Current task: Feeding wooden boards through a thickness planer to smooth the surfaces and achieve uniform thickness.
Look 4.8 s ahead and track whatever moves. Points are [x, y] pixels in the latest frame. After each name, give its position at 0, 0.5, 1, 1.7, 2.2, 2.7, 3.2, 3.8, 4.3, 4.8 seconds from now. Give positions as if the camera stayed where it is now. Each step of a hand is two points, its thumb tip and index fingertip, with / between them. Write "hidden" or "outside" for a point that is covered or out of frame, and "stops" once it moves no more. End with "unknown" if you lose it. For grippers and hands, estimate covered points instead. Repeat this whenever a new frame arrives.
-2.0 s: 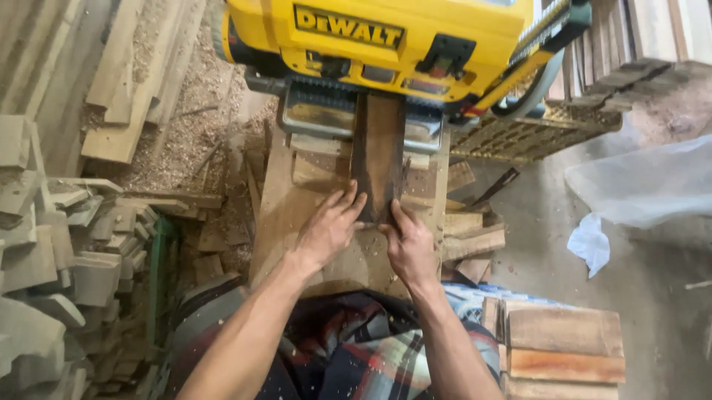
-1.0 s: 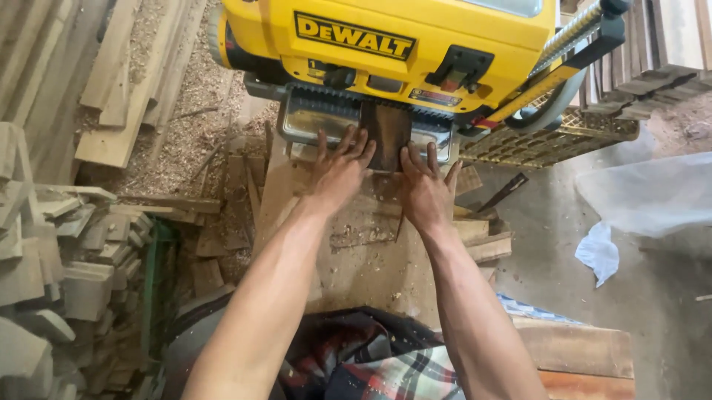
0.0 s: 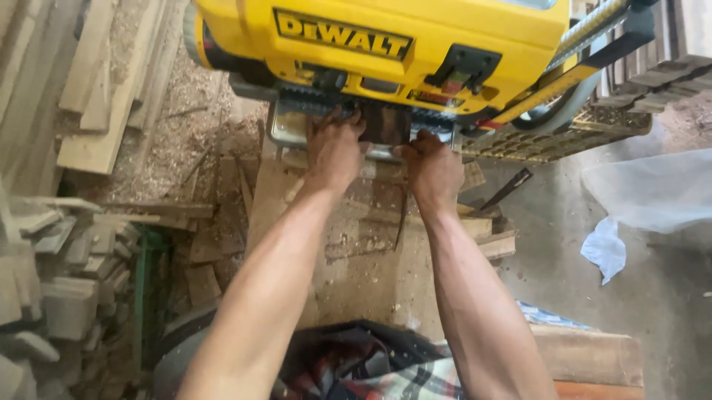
left hand: [368, 154]/[362, 138] [375, 138]/[360, 135] [375, 123]/[355, 114] [363, 199]/[350, 150] [365, 205]/[351, 151] [364, 207]/[349, 152] [364, 205]/[349, 150] [425, 234]/[405, 185] outside outside
right hand: [398, 152]/[406, 148] [398, 138]/[419, 144] [399, 170]/[403, 144] [393, 199]/[407, 158] [397, 196]/[408, 158] [397, 195]/[407, 157] [399, 196]/[407, 158] [545, 396]/[555, 377] outside outside

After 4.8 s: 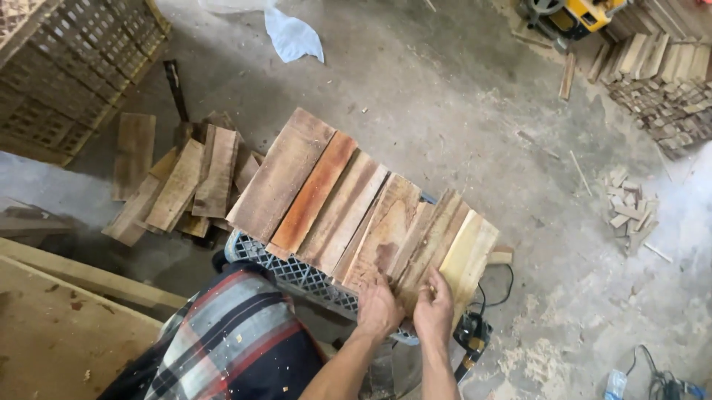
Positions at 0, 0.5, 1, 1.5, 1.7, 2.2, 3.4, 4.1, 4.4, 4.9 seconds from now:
pale board with dark center line: [428, 247] [425, 254] [399, 256] [255, 224] [154, 233] outside outside outside outside outside
left hand: [398, 302]/[379, 272] [379, 282]/[387, 274] [397, 274]/[399, 272] [291, 248]/[290, 232] [223, 269]/[221, 243] [34, 380]/[26, 361] outside outside outside outside
right hand: [427, 287]/[431, 267] [412, 282]/[421, 269] [424, 266]/[424, 257] [317, 239]/[312, 218] [254, 242]/[246, 221] [32, 353]/[30, 321] outside outside outside outside

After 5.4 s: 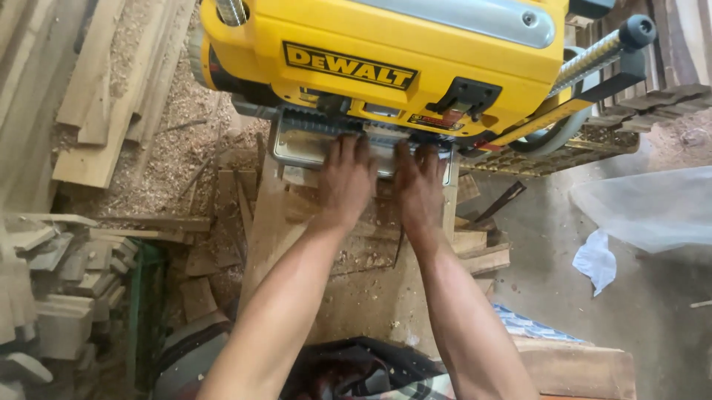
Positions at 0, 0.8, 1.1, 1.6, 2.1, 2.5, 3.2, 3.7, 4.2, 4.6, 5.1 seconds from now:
wide grey-brown board: [576, 369] [576, 369] [576, 369] [569, 372] [573, 395] outside outside [503, 289] [461, 223] stops
pale board with yellow and red stains: hidden hidden hidden hidden outside outside outside outside [582, 377] [580, 386] [534, 296]
narrow orange board: outside outside outside outside outside outside outside outside outside [547, 398] outside
left hand: [377, 157]/[367, 146] [381, 210]/[368, 156] [397, 264]/[394, 229] [514, 394]/[531, 363] outside outside outside [571, 328]/[514, 290] [532, 384]/[528, 346] [529, 389]/[548, 385] [581, 341]/[541, 304]
right hand: [395, 163]/[399, 148] [382, 209]/[400, 161] [432, 282]/[448, 250] outside outside outside outside outside outside outside outside

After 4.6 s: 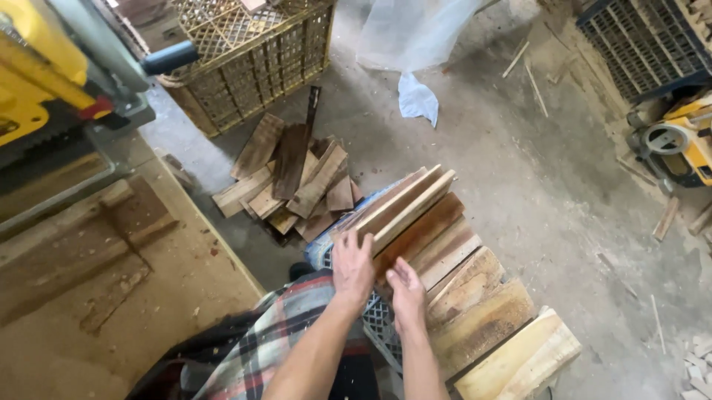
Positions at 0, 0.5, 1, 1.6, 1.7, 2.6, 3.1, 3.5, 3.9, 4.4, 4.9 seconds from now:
pale board with yellow and red stains: [409, 212] [353, 171] [238, 124] stops
narrow orange board: [421, 234] [428, 241] [428, 243] [437, 237] [437, 237] [437, 237] [437, 237] [437, 237] [437, 237] [437, 237] [430, 240]
tan board with pale edges: [392, 206] [392, 206] [395, 206] [402, 229] [404, 230] [268, 216] [286, 239] [300, 250] [306, 250] [322, 220] [341, 178]
left hand: [357, 253]/[367, 238] [319, 196]/[294, 189] [366, 244]/[352, 215] [395, 245]/[390, 244] [394, 245]/[372, 229] [246, 295]/[276, 298] [237, 357]/[277, 291] [249, 338]/[245, 261] [236, 349]/[227, 236] [253, 306]/[250, 256] [346, 247]/[339, 229]
right hand: [388, 274]/[399, 257] [408, 282]/[414, 270] [395, 278]/[402, 267] [410, 263]/[407, 256] [423, 262]/[418, 257] [230, 348]/[256, 300] [243, 368]/[266, 309] [270, 336]/[271, 311] [268, 319]/[279, 283] [283, 309]/[265, 290] [397, 279]/[408, 259]

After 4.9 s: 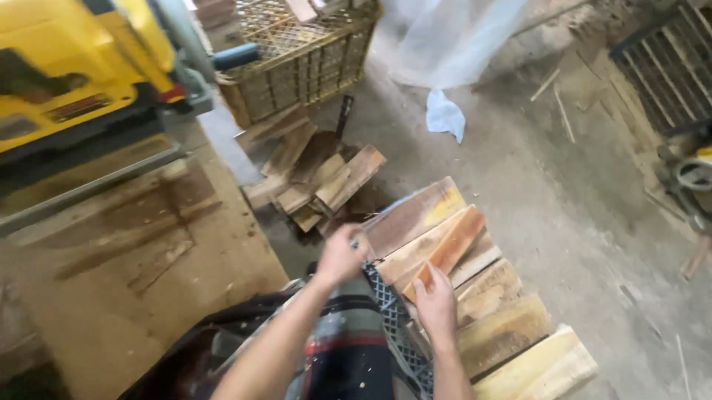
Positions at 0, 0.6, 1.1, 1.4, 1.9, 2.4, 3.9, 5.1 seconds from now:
narrow orange board: [447, 251] [455, 268] [463, 271] [461, 266] [473, 251] stops
light cream board: [417, 249] [445, 238] [455, 251] [411, 268] stops
brown board with yellow patch: [412, 217] [412, 217] [412, 217] [420, 212] [441, 212] [443, 235] [125, 237] [107, 204]
grey planer handwheel with crank handle: [184, 39] [184, 39] [184, 39] [184, 39] [184, 39] [184, 39] [184, 39] [209, 41]
left hand: [368, 245]/[363, 228] [409, 279]/[416, 270] [426, 261]/[409, 246] [377, 258]/[369, 219] [413, 244]/[408, 239] [414, 257]/[409, 247] [123, 297]/[73, 278] [220, 181]/[165, 138]
right hand: [414, 280]/[427, 262] [448, 282]/[455, 270] [436, 292]/[456, 286] [418, 292]/[442, 278] [423, 236]/[432, 240] [450, 264]/[448, 264] [157, 290]/[183, 256] [237, 71]/[235, 40]

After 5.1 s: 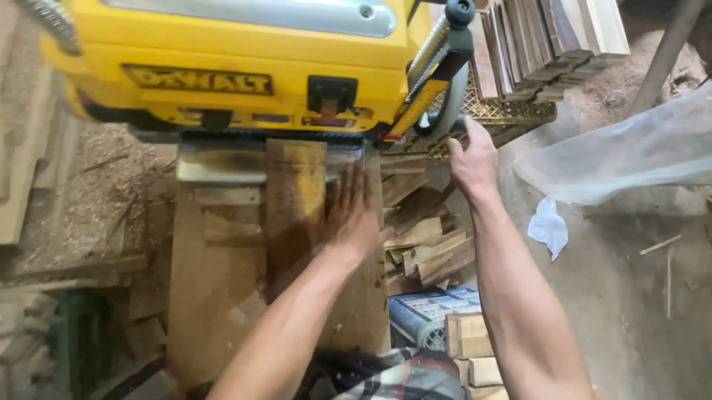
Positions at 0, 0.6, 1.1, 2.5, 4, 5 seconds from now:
grey planer handwheel with crank handle: [442, 106] [447, 109] [460, 106] [438, 113] [438, 113] [461, 110]
left hand: [391, 232]/[367, 174] [388, 222]/[364, 169] [381, 216]/[366, 164] [361, 208]/[367, 173] [372, 230]/[367, 190] [366, 181]/[365, 154]
right hand: [451, 141]/[465, 115] [444, 97]/[444, 87] [491, 48]/[495, 53] [385, 241]/[387, 220] [330, 306]/[327, 291] [484, 83]/[501, 82]

